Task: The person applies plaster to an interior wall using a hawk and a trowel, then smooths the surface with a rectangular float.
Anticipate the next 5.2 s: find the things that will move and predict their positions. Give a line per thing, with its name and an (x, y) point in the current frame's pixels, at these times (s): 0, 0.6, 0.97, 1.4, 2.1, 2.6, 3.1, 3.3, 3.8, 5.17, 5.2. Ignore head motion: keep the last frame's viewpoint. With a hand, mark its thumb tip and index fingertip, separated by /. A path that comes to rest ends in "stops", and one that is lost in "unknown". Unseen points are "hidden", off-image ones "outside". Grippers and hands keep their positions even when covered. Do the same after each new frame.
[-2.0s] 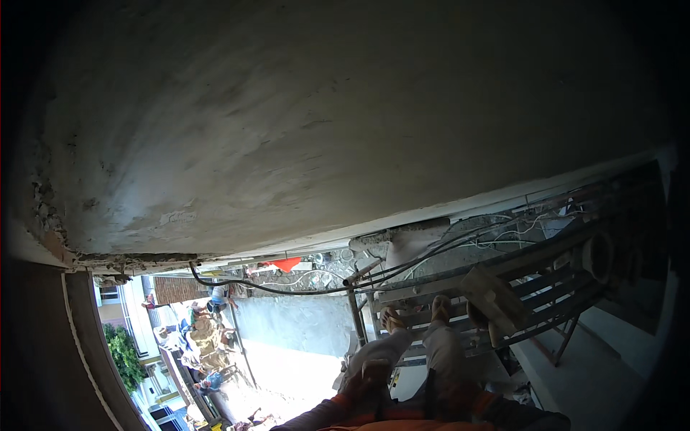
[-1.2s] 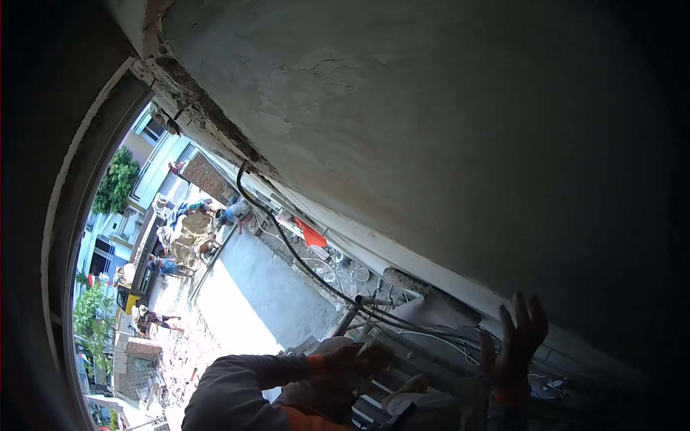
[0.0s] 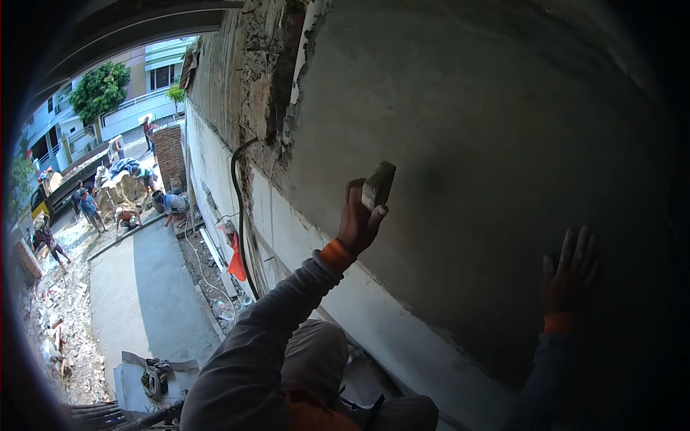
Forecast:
small white rectangular float: (377, 187) (443, 132) (418, 89) (450, 69) (513, 156) (471, 51) (500, 161) (389, 48) (402, 47) (487, 157) (484, 155)
left hand: (388, 206)/(369, 181) (450, 155)/(440, 131) (436, 111)/(423, 85) (467, 103)/(460, 77) (505, 162)/(513, 139) (481, 79)/(477, 53) (489, 164)/(494, 140) (414, 70)/(403, 53) (414, 67)/(409, 52) (480, 179)/(489, 156) (473, 162)/(480, 139)

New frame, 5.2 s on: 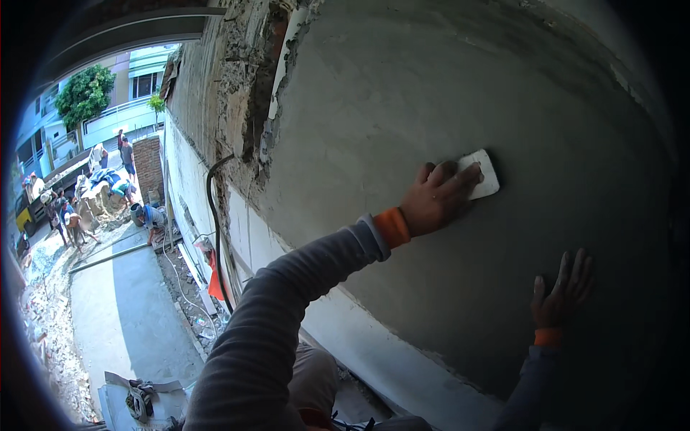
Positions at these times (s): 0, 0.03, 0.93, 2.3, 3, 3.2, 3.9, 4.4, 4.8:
small white rectangular float: (474, 176) (471, 174) (427, 173) (404, 130) (447, 89) (363, 104) (393, 103) (332, 53) (412, 164)
left hand: (467, 199)/(477, 176) (459, 182)/(467, 158) (420, 182)/(421, 161) (401, 153)/(405, 131) (451, 118)/(447, 90) (370, 123)/(365, 100) (401, 127)/(395, 103) (350, 63)/(339, 49) (419, 188)/(414, 162)

